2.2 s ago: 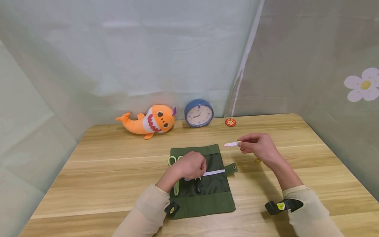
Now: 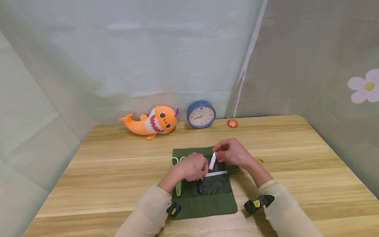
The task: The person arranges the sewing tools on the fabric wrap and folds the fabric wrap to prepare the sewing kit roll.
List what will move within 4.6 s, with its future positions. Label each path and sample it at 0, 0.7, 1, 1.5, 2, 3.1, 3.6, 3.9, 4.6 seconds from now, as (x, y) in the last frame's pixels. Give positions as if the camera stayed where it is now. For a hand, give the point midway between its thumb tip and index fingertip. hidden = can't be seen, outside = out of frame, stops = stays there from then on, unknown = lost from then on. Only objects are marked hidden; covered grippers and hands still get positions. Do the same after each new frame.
small white and pink needle case: (213, 161) (222, 160) (222, 162) (222, 163) (223, 163) (223, 172) stops
left hand: (198, 174) (197, 174) (196, 174) (203, 176) (213, 173) (211, 170) (210, 170) (210, 170) (207, 171)
right hand: (208, 154) (216, 151) (217, 154) (217, 155) (218, 154) (215, 162) (215, 164) (215, 165) (219, 160)

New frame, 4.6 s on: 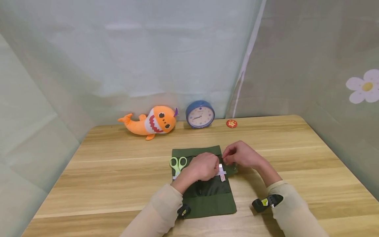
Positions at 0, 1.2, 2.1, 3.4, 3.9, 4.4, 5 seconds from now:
gold thimble ring: hidden (259, 161) (257, 157) (208, 164) (208, 168) (209, 169) (209, 172)
left hand: (206, 171) (196, 174) stops
right hand: (219, 160) (255, 162) (252, 159) (204, 166) (203, 170) stops

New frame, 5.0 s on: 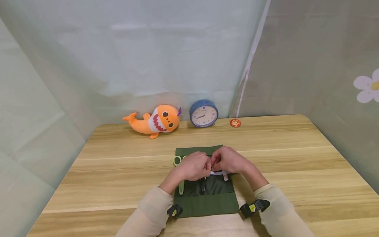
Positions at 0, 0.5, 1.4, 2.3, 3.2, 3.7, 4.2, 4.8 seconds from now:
green fabric wrap: (205, 182) (205, 182) (205, 182) (205, 182) (205, 182) (207, 179) (210, 177) (210, 175)
small white and pink needle case: (226, 176) (226, 176) (226, 176) (226, 176) (223, 168) (209, 156) (205, 154) (204, 153)
gold thimble ring: (212, 171) (212, 174) (212, 175) (211, 174) (211, 174) (209, 167) (207, 165) (207, 164)
light green scissors: (181, 172) (181, 172) (181, 172) (181, 172) (181, 179) (197, 196) (205, 198) (205, 195)
white and black thread snips: (203, 184) (203, 184) (203, 184) (203, 184) (204, 176) (206, 174) stops
black thread spool: hidden hidden hidden (193, 175) (194, 180) (205, 185) (209, 184) (209, 181)
left hand: (201, 173) (201, 173) (200, 173) (184, 155) (166, 160) (163, 191) (172, 193) (173, 192)
right hand: (207, 169) (207, 173) (207, 176) (220, 182) (234, 200) (231, 167) (227, 158) (226, 156)

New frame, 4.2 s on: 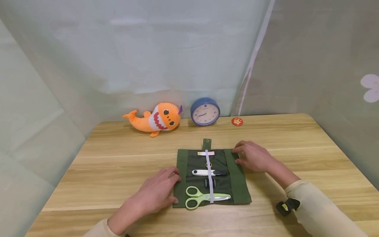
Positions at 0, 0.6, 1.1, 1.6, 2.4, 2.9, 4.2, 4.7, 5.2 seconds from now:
green fabric wrap: (211, 176) (211, 175) (211, 175) (210, 174) (210, 167) (209, 166) (210, 165) (209, 165) (208, 158)
light green scissors: (205, 197) (206, 195) (206, 195) (206, 195) (193, 165) (193, 163) (194, 162) (194, 162) hidden
left hand: (173, 193) (173, 192) (173, 200) (172, 200) (170, 174) (171, 168) (173, 177) (174, 175) (170, 165)
right hand: (228, 157) (227, 155) (230, 180) (237, 194) (236, 170) (230, 167) (232, 174) (233, 170) (233, 160)

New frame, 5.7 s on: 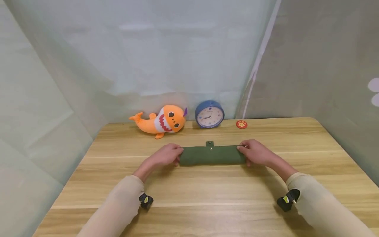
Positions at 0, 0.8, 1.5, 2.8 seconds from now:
left hand: (175, 154) (176, 155) (186, 147) (203, 152)
right hand: (232, 150) (231, 149) (230, 149) (206, 142)

